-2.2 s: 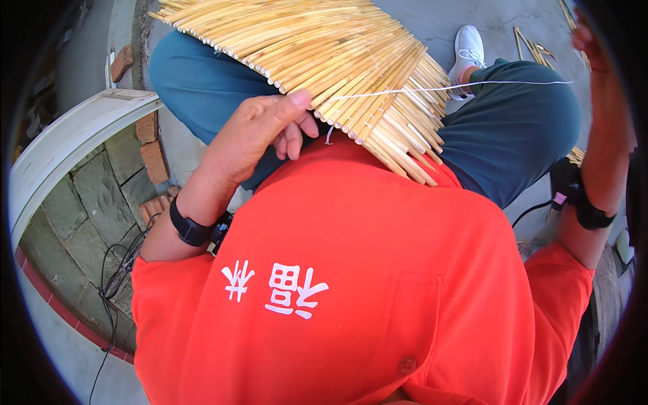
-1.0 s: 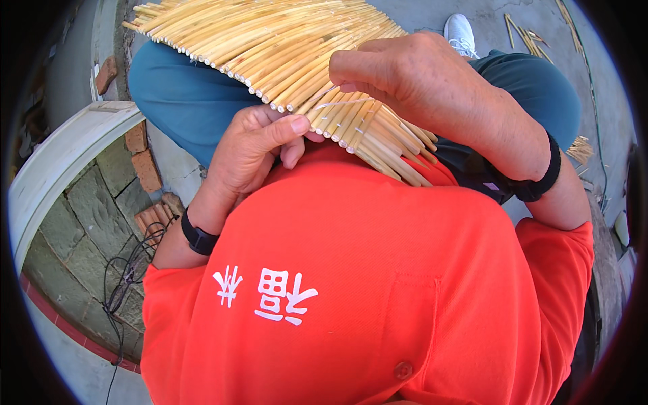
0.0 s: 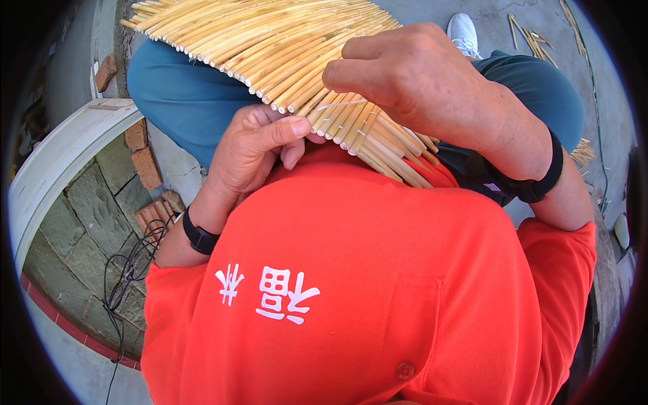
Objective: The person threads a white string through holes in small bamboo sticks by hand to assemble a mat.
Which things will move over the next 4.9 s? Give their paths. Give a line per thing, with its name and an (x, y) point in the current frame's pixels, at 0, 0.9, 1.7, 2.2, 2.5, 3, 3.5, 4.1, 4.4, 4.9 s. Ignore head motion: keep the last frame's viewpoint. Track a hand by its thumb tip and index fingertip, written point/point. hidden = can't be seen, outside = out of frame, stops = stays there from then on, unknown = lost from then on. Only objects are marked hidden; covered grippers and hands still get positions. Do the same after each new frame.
bamboo stick mat: (312, 56) (346, 60) (396, 25) (395, 29) (397, 29) (396, 27) (394, 25) outside outside outside
white string with needle: (340, 103) (372, 55) outside outside outside outside outside hidden hidden hidden
right hand: (366, 85)/(350, 78) (404, 48)/(382, 42) (474, 6)/outside (471, 4)/outside (464, 3)/outside (450, 33)/outside (452, 21)/outside unknown

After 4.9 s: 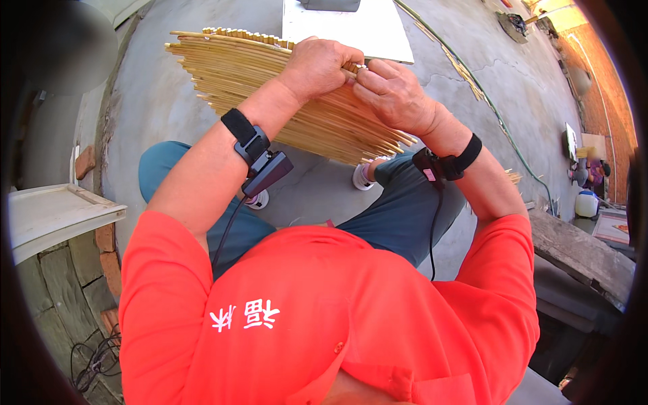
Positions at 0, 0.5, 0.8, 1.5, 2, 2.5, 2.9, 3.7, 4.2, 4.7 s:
bamboo stick mat: (294, 101) (296, 103) (278, 122) (300, 143) (306, 143) (340, 140) (348, 143) (326, 137) (324, 139) (318, 141)
white string with needle: (359, 68) (378, 125) (392, 169) (433, 209) (411, 220) (400, 215) (396, 218) (428, 242) (421, 242) (412, 225)
left hand: (352, 74)/(355, 62) (351, 78)/(347, 63) (330, 118)/(319, 108) (358, 148)/(352, 145) (359, 146)/(353, 134) (363, 135)/(359, 141) (359, 124)/(357, 132) (345, 170)/(354, 156) (343, 171)/(349, 162) (345, 161)/(364, 143)
right hand: (364, 101)/(357, 91) (413, 193)/(418, 191) (512, 254)/(503, 247) (528, 268)/(524, 266) (488, 260)/(483, 263) (484, 230)/(478, 231) (479, 225)/(473, 225) (513, 264)/(508, 265) (495, 272)/(491, 273) (493, 269)/(489, 270)

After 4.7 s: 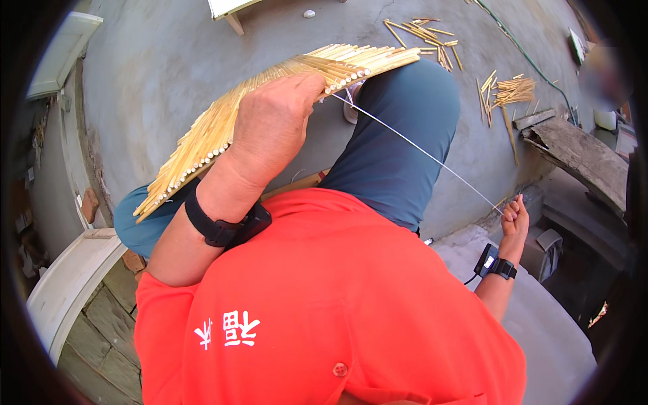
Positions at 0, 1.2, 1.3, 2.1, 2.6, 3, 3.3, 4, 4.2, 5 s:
bamboo stick mat: (263, 101) (271, 101) (270, 100) (257, 27) (251, 16) (243, 23) (237, 22) stops
white string with needle: (425, 152) (429, 146) (426, 144) (440, 85) (454, 77) outside outside stops
left hand: (306, 111)/(320, 84) (312, 103)/(320, 82) (313, 103)/(321, 86) outside outside outside outside stops
right hand: (522, 196)/(517, 197) (529, 199)/(525, 200) (527, 198)/(523, 198) (565, 205)/(560, 202) (576, 212)/(575, 201) outside outside stops

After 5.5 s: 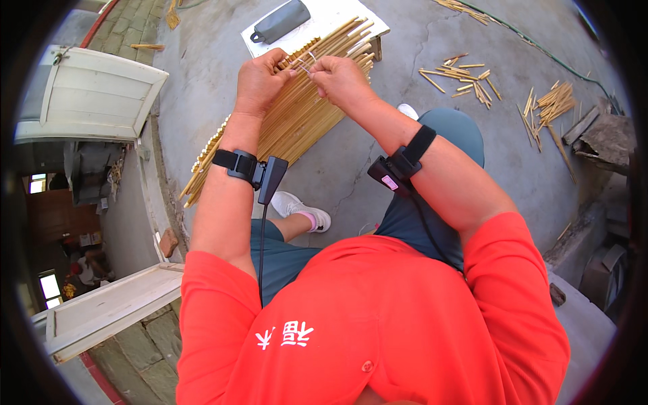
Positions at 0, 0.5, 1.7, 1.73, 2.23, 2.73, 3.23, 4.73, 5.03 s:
bamboo stick mat: (289, 106) (312, 149) (328, 147) (328, 148) (330, 149) (330, 149) (330, 149) (321, 183) (319, 183)
white string with needle: (303, 67) (366, 132) (396, 165) (397, 165) (398, 166) (397, 165) (398, 162) (371, 205) (371, 203)
left hand: (292, 71)/(285, 62) (345, 132)/(340, 121) (352, 175)/(358, 157) (353, 176)/(359, 158) (360, 180)/(365, 160) (361, 179)/(365, 160) (358, 176)/(364, 158) (337, 213)/(339, 201) (336, 208)/(339, 198)
right hand: (311, 72)/(310, 76) (369, 140)/(366, 140) (387, 172)/(380, 166) (388, 172)/(381, 166) (387, 171)/(381, 164) (386, 170)/(383, 166) (385, 169)/(383, 166) (361, 207)/(357, 203) (361, 204)/(356, 204)

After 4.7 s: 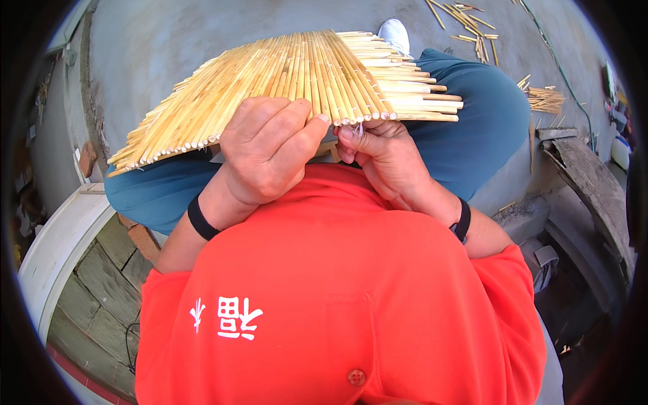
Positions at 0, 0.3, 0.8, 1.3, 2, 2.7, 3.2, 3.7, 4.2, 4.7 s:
bamboo stick mat: (294, 83) (291, 83) (278, 95) (265, 10) outside outside outside (268, 8) (297, 55) (292, 62)
white string with needle: (357, 131) (357, 127) (353, 119) (349, 3) outside outside outside (324, 6) (365, 104) (374, 121)
left hand: (308, 133)/(320, 117) (307, 126)/(321, 113) (299, 101)/(306, 99) outside outside unknown
right hand: (342, 129)/(337, 123) (342, 125)/(335, 122) (346, 129)/(342, 128) (386, 17)/(383, 21) outside unknown

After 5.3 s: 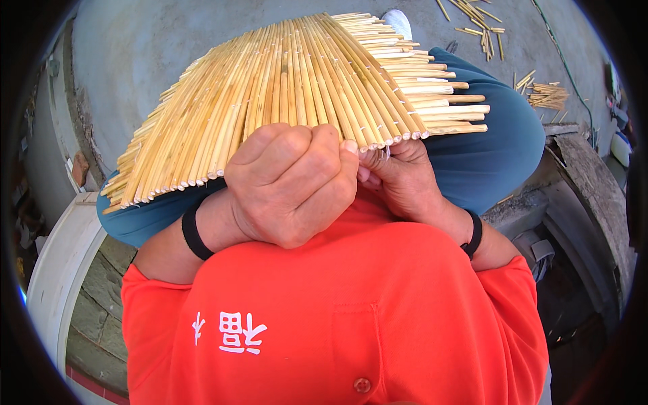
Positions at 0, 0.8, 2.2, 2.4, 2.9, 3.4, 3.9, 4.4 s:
bamboo stick mat: (289, 93) (291, 93) outside outside outside outside (299, 57) (297, 62)
white string with needle: (386, 153) (386, 148) outside outside outside outside (369, 76) (399, 125)
left hand: (323, 160)/(349, 145) (339, 154)/(343, 142) outside outside outside outside (325, 76)/(344, 68) (346, 129)/(367, 108)
right hand: (359, 145)/(351, 150) (357, 141)/(349, 128) outside outside outside outside (353, 98)/(344, 96) (372, 125)/(366, 128)

